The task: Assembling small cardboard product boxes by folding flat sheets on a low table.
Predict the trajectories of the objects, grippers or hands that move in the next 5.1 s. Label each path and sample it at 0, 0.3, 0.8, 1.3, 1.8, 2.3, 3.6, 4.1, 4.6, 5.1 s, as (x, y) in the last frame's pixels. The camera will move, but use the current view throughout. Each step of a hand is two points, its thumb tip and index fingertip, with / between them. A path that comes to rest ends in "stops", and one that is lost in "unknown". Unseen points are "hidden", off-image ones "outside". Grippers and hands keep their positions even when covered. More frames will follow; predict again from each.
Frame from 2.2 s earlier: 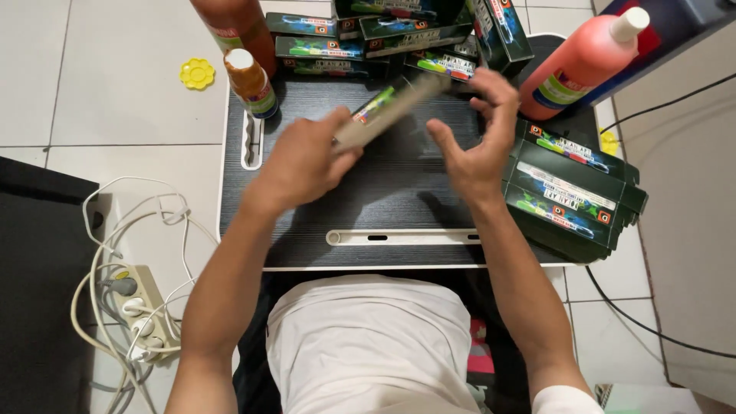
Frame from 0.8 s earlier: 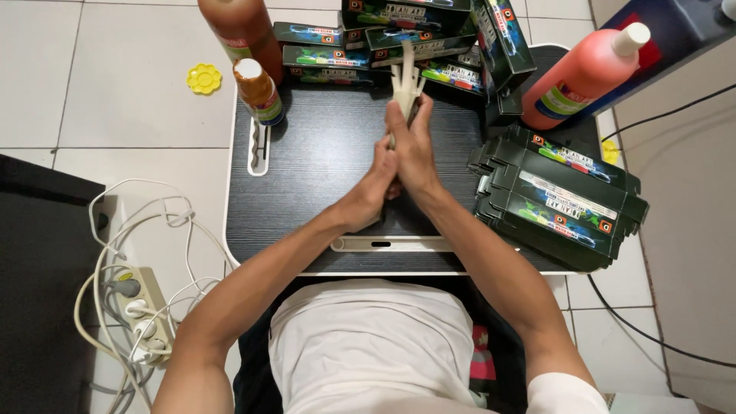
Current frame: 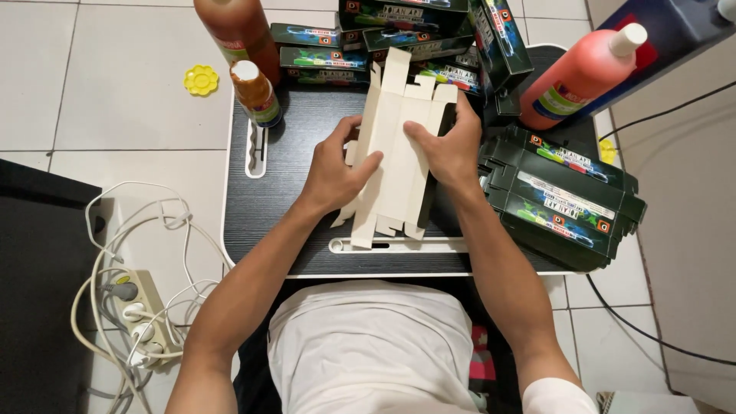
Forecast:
dark green printed cardboard box: (397, 155) (401, 159) (403, 151) (408, 145) (407, 140) (401, 147) (417, 153) (436, 142) (422, 72) (417, 56)
left hand: (378, 152)/(369, 119) (400, 166)/(386, 114) (390, 104)/(381, 75) (396, 116)/(381, 76) (410, 166)/(376, 115) (408, 165)/(380, 122) (408, 167)/(412, 149) (414, 173)/(409, 168) (402, 143)/(384, 142) (396, 138)/(386, 125)
right hand: (404, 123)/(428, 100) (404, 122)/(418, 105) (411, 103)/(416, 82) (420, 95)/(417, 83) (424, 121)/(428, 125) (420, 140)/(416, 144) (425, 141)/(426, 142) (429, 147)/(427, 145) (417, 139)/(449, 141) (386, 139)/(390, 121)

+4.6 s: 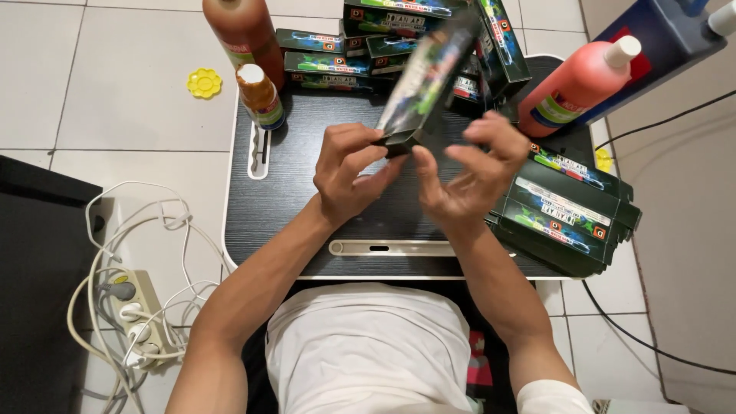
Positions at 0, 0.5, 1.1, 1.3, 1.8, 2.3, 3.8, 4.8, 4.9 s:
dark green printed cardboard box: (425, 83) (421, 67) (416, 79) (410, 79) (405, 74) (374, 80) (409, 144) (396, 158) (395, 156)
left hand: (405, 150)/(387, 148) (398, 145)/(390, 132) (403, 144)/(384, 129) (399, 139)/(384, 126) (395, 138)/(389, 127) (335, 94)/(379, 98) (392, 180)/(398, 121) (389, 171)/(389, 125) (388, 168)/(386, 126)
right hand: (420, 146)/(451, 149) (389, 145)/(393, 128) (391, 146)/(391, 144) (384, 146)/(395, 135) (387, 143)/(394, 141) (370, 163)/(374, 167) (410, 131)/(426, 107) (416, 141)/(399, 143) (419, 141)/(403, 146)

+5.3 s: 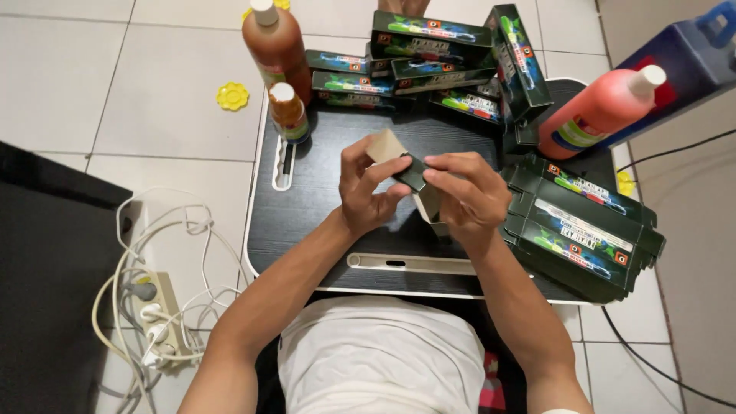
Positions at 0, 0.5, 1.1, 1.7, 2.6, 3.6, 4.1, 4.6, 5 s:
dark green printed cardboard box: (414, 178) (423, 195) (432, 194) (454, 157) (430, 95) (449, 89) (374, 87) (418, 122) (409, 160)
left hand: (407, 191)/(408, 155) (410, 197)/(414, 161) (415, 194)/(400, 179) (427, 187)/(426, 182) (415, 164)/(408, 161) (398, 148)/(380, 112) (398, 143)/(376, 110) (371, 123)/(346, 100) (356, 162)/(352, 146)
right hand: (436, 168)/(421, 176) (432, 169)/(425, 178) (436, 164)/(431, 177) (435, 188)/(436, 181) (412, 168)/(419, 162) (412, 162)/(419, 169) (455, 141)/(481, 122) (467, 143)/(481, 129) (464, 165)/(470, 145)

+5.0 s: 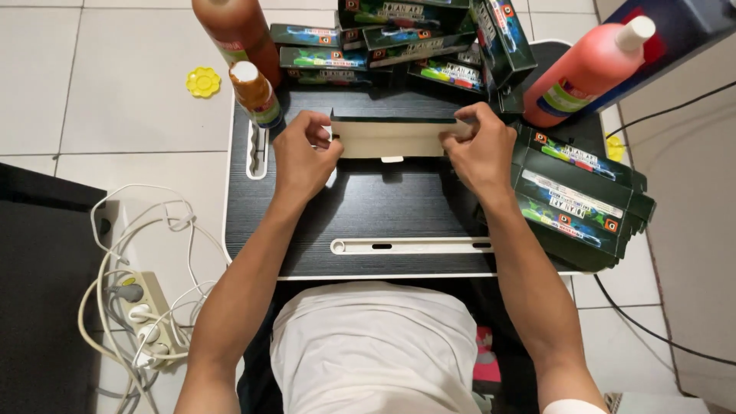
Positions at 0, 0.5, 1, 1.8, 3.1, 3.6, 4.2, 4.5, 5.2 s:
left hand: (335, 144)/(330, 126) (332, 148)/(318, 112) (332, 150)/(318, 112) (332, 131)/(329, 118) (342, 130)/(336, 124) (343, 122)/(341, 115) (350, 135)/(346, 117) (354, 135)/(348, 119) (353, 148)/(350, 129)
right hand: (449, 139)/(454, 117) (447, 140)/(454, 110) (448, 138)/(461, 100) (447, 126)/(452, 121) (443, 127)/(448, 123) (452, 119)/(450, 112) (452, 138)/(444, 117) (411, 140)/(443, 119) (441, 138)/(438, 124)

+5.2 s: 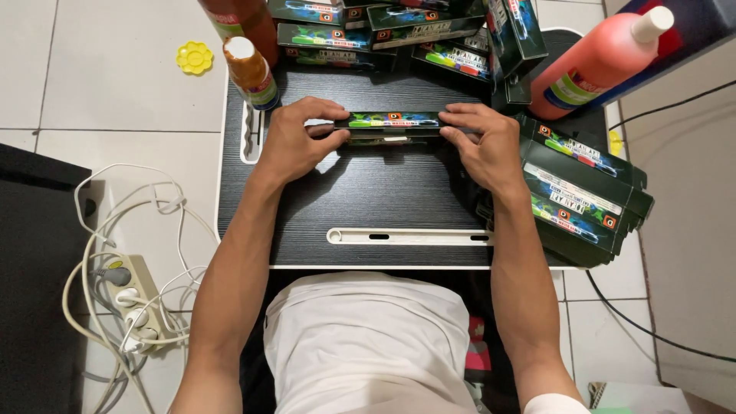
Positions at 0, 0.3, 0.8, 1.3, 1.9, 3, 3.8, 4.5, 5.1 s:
dark green printed cardboard box: (392, 127) (394, 128) (395, 129) (396, 131) (145, 117) (212, 136) (217, 133) (223, 129) (223, 129)
left hand: (350, 134)/(347, 113) (351, 138)/(347, 115) (352, 141)/(347, 117) (352, 149)/(348, 116) (153, 156)/(130, 158) (226, 173)/(208, 158) (320, 91)/(314, 97) (394, 142)/(386, 143) (391, 145)/(385, 144)
right hand: (442, 126)/(440, 111) (442, 131)/(444, 116) (444, 129)/(446, 115) (449, 112)/(456, 104) (407, 134)/(413, 125) (404, 144)/(409, 137) (408, 144)/(414, 137) (523, 218)/(543, 173) (555, 203)/(552, 200)

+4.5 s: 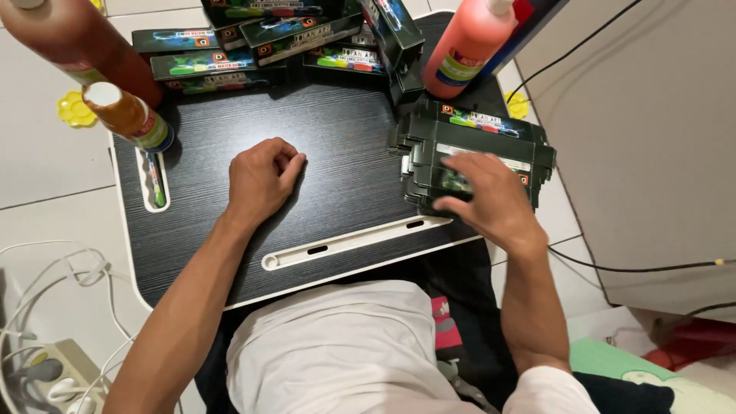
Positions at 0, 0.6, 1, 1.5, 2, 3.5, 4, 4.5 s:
flat green and white box sheet: (481, 159) (473, 161) (478, 158) (578, 76) (287, 167) (265, 176) (265, 171) (267, 169)
left hand: (300, 160)/(293, 162) (298, 164)/(292, 164) (295, 161)/(289, 165) (281, 156)/(276, 156) (237, 149)/(223, 122) (307, 196)/(296, 189) (317, 185)/(291, 183) (314, 209)/(279, 175)
right hand: (437, 207)/(443, 161) (463, 186)/(460, 183) (497, 188)/(493, 173) (653, 176)/(669, 182) (327, 159)/(330, 156) (314, 176)/(328, 151) (313, 173)/(329, 139) (322, 162)/(338, 138)

